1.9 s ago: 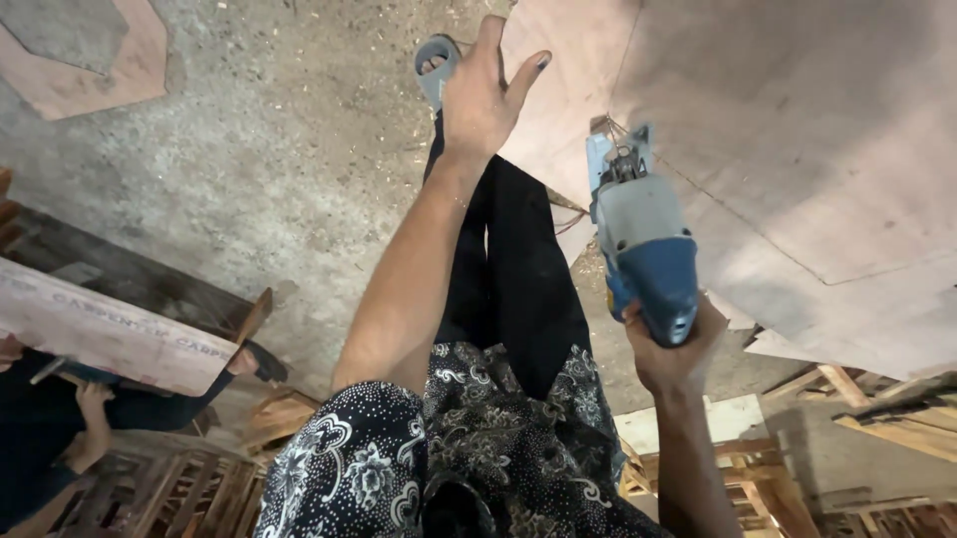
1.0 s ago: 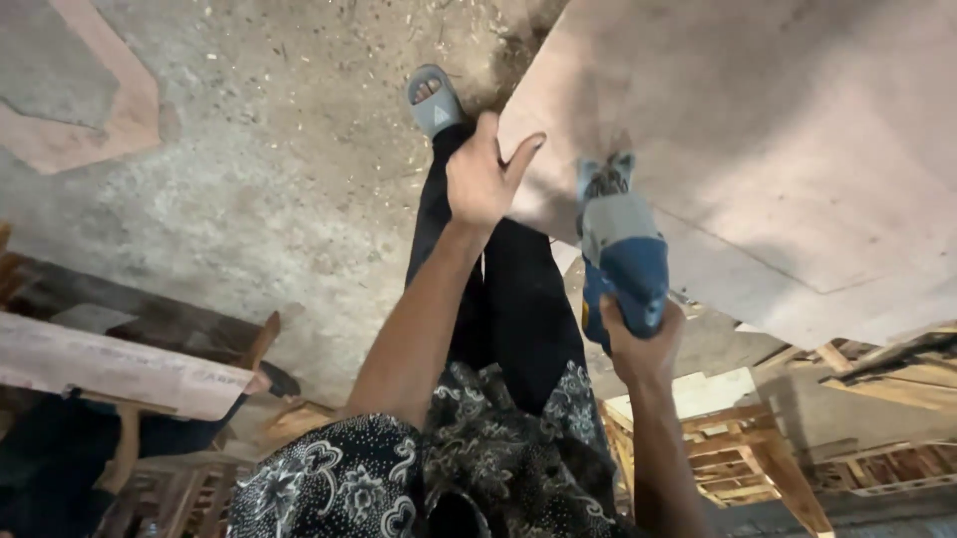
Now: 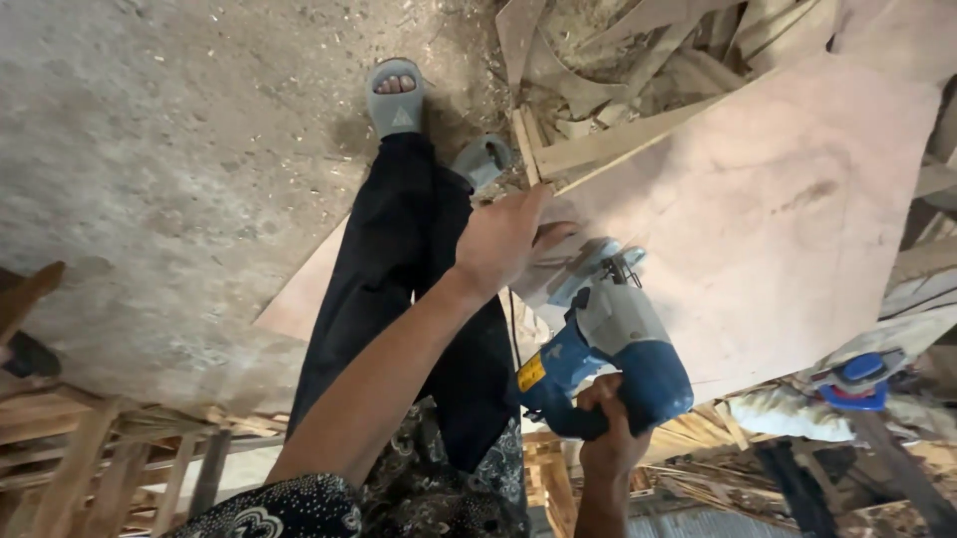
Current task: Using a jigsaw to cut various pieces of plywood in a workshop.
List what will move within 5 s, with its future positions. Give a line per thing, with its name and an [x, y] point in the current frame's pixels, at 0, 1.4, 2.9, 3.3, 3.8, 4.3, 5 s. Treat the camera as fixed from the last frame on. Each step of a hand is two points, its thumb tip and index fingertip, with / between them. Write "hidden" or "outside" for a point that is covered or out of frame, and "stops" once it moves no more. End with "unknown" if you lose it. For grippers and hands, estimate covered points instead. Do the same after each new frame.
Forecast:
blue and grey jigsaw: [610, 341] [634, 319] [659, 288] [664, 288] [653, 283] [641, 293] [641, 276]
large plywood panel with angled corners: [740, 239] [701, 231] [677, 219] [699, 219] [750, 217] [779, 200] [759, 188]
left hand: [572, 229]/[544, 195] [575, 233]/[547, 198] [563, 234]/[539, 207] [565, 228]/[544, 201] [534, 239]/[509, 242] [539, 279]/[523, 285] [535, 276]/[528, 270]
right hand: [603, 393]/[612, 385] [654, 366]/[651, 366] [703, 329]/[700, 325] [694, 324]/[694, 308] [664, 331]/[665, 309] [642, 344]/[641, 325] [638, 324]/[642, 326]

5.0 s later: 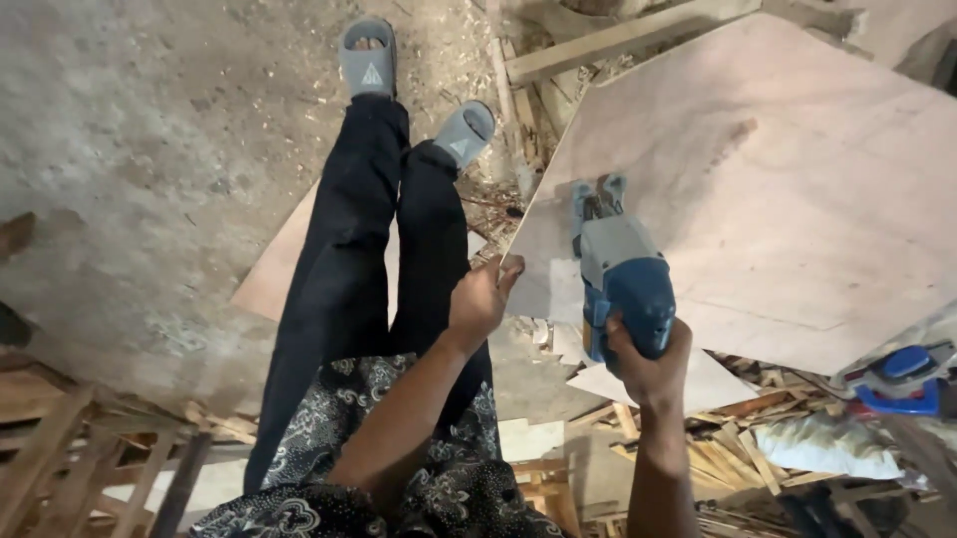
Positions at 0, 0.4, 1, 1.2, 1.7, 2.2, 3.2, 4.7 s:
blue and grey jigsaw: [619, 275] [620, 284] [629, 308] [630, 313] [639, 309] [654, 301] [674, 288] [683, 275]
large plywood panel with angled corners: [740, 202] [760, 206] [785, 208] [779, 219] [789, 224] [799, 235] [831, 195] [821, 207]
left hand: [519, 270]/[513, 264] [535, 276]/[533, 271] [565, 296]/[544, 305] [563, 300]/[543, 306] [563, 299]/[541, 302] [561, 304]/[540, 305] [653, 160]/[650, 150] [644, 167]/[631, 168]
right hand: [612, 322]/[616, 324] [609, 340]/[637, 329] [628, 353]/[632, 342] [634, 363]/[635, 349] [650, 366]/[647, 353] [672, 361]/[667, 348] [691, 343]/[690, 332] [717, 318]/[714, 309]

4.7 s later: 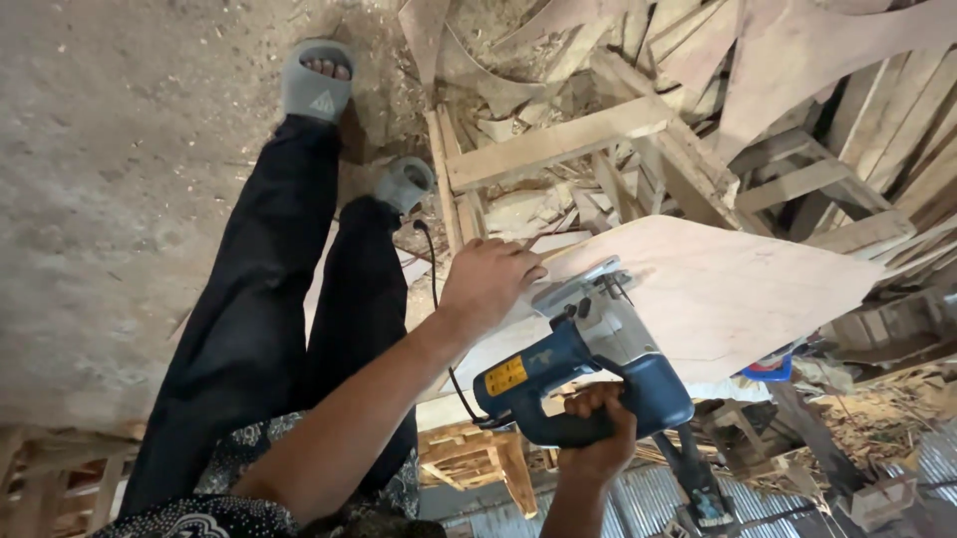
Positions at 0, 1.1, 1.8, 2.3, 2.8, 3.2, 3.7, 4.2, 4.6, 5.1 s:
blue and grey jigsaw: [586, 359] [606, 335] [578, 343] [571, 350] [590, 378] [605, 396] [600, 409] [582, 436] [579, 442] [594, 439]
large plywood panel with angled corners: [695, 299] [704, 290] [582, 248] [531, 282] [640, 403] [640, 403] [752, 384] [705, 375] [682, 384] [703, 413]
left hand: [541, 276]/[531, 272] [538, 270]/[527, 266] [542, 245]/[539, 228] [523, 249]/[509, 230] outside outside [542, 321]/[512, 304] [504, 375]/[481, 380] [495, 369]/[478, 373] [658, 284]/[628, 269]
right hand: [614, 402]/[613, 391] [636, 374]/[633, 367] [600, 369]/[601, 361] [578, 360]/[582, 353] [586, 376]/[598, 371] [595, 398]/[597, 396] [587, 437]/[585, 428] [570, 487]/[580, 466] [558, 481]/[578, 454] [574, 477]/[589, 453]

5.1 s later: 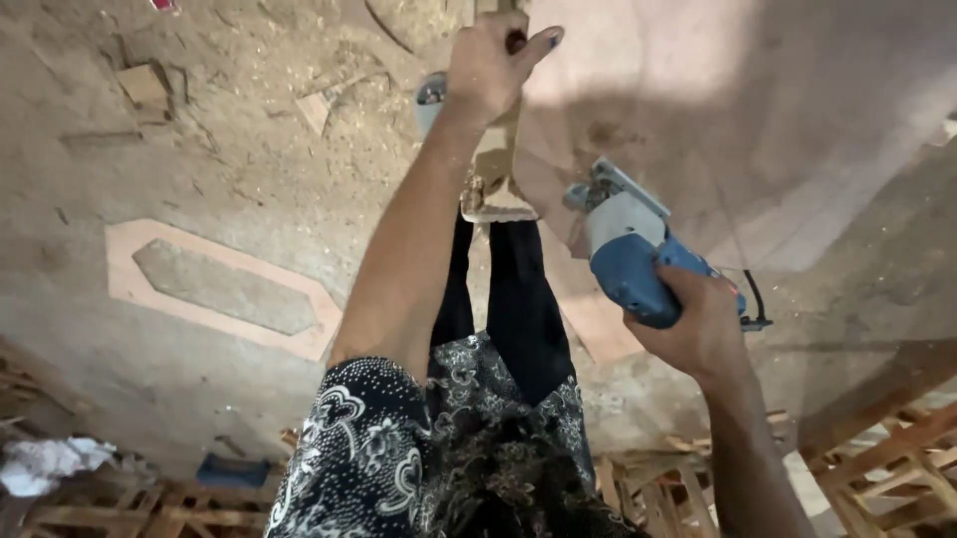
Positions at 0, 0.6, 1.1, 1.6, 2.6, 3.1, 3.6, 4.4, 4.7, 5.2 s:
blue and grey jigsaw: [640, 251] [631, 234] [628, 228] [625, 226] [629, 241] [627, 217] [634, 195] [641, 147] [638, 144] [653, 124]
large plywood panel with angled corners: [718, 105] [708, 85] [706, 79] [715, 79] [702, 20] outside outside outside outside outside
left hand: [558, 36]/[520, 63] [582, 49]/[554, 55] [584, 50]/[560, 56] [577, 53]/[553, 59] [558, 179]/[549, 175] [560, 167]/[550, 167] [555, 154]/[546, 152] [549, 137]/[542, 138] [548, 144]/[543, 144] [554, 151]/[549, 151]
right hand: [631, 307]/[653, 270] [631, 295]/[647, 276] [634, 289]/[647, 271] [626, 288]/[641, 276] [629, 286]/[645, 276] [632, 259]/[645, 243] [649, 236]/[663, 219] [674, 184]/[674, 179] [676, 175]/[675, 168] [696, 149]/[693, 145]

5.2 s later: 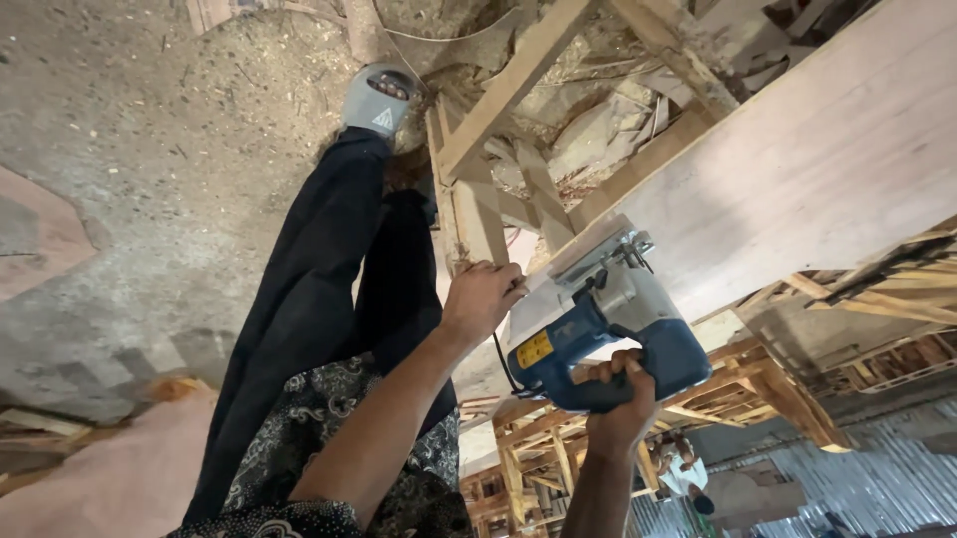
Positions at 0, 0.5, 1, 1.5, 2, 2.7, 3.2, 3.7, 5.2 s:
blue and grey jigsaw: [610, 326] [624, 317] [624, 318] [653, 305] [670, 297] [677, 292] [681, 296] [690, 276] [688, 273]
large plywood panel with angled corners: [778, 179] [794, 171] [799, 163] [811, 165] [818, 168] [786, 204] [784, 184] [789, 154] [833, 112]
left hand: [525, 293]/[517, 286] [525, 294]/[517, 287] [527, 288]/[519, 282] [529, 289]/[519, 283] [526, 296]/[517, 288] [540, 288]/[530, 280] [551, 298]/[533, 299] [561, 280]/[545, 283] [583, 285]/[565, 282]
right hand: [635, 367]/[631, 358] [655, 357]/[650, 349] [645, 354]/[643, 348] [679, 341]/[675, 335] [703, 336]/[697, 329] [715, 313]/[701, 292] [697, 313]/[697, 294] [676, 303]/[676, 297] [688, 320]/[693, 310]

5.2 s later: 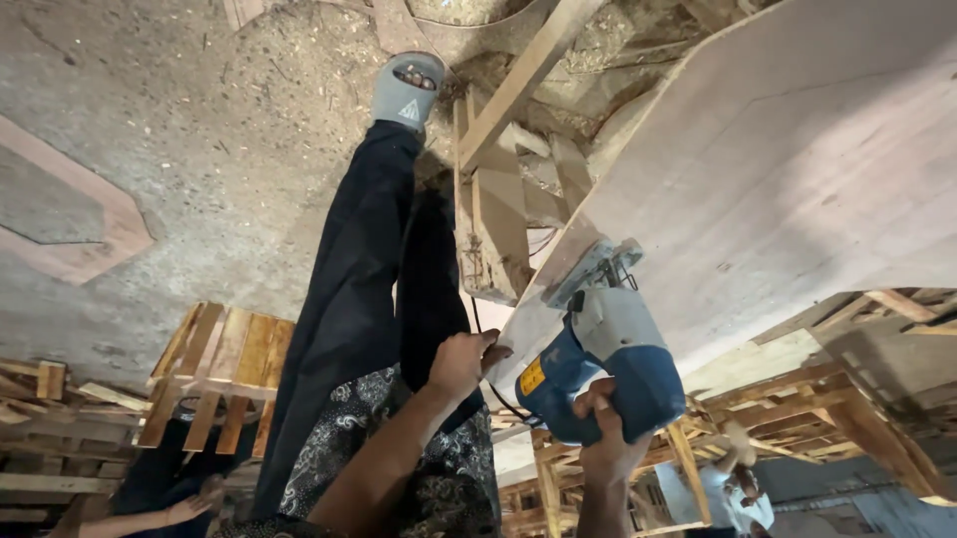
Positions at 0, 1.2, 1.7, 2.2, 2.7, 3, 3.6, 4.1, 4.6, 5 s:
blue and grey jigsaw: [601, 351] [595, 341] [619, 325] [627, 317] [643, 319] [655, 314] [670, 307] [702, 310] [731, 330] [731, 330]
large plywood panel with angled corners: [748, 194] [745, 180] [754, 187] [754, 186] [778, 189] [797, 187] [791, 212] [788, 318] [722, 290] [751, 310]
left hand: [512, 352]/[498, 346] [510, 333]/[499, 336] [511, 336]/[504, 338] [511, 334]/[500, 334] [507, 334]/[495, 332] [511, 332]/[497, 331] [510, 299]/[493, 301] [500, 378]/[488, 367] [509, 368]/[508, 358] [619, 166]/[612, 134]
right hand: [598, 400]/[605, 389] [597, 387]/[608, 372] [623, 372]/[632, 358] [640, 370]/[642, 356] [658, 374]/[660, 359] [671, 373]/[672, 357] [668, 328]/[673, 317] [677, 323]/[670, 307] [577, 408]/[570, 403] [663, 381]/[695, 362]

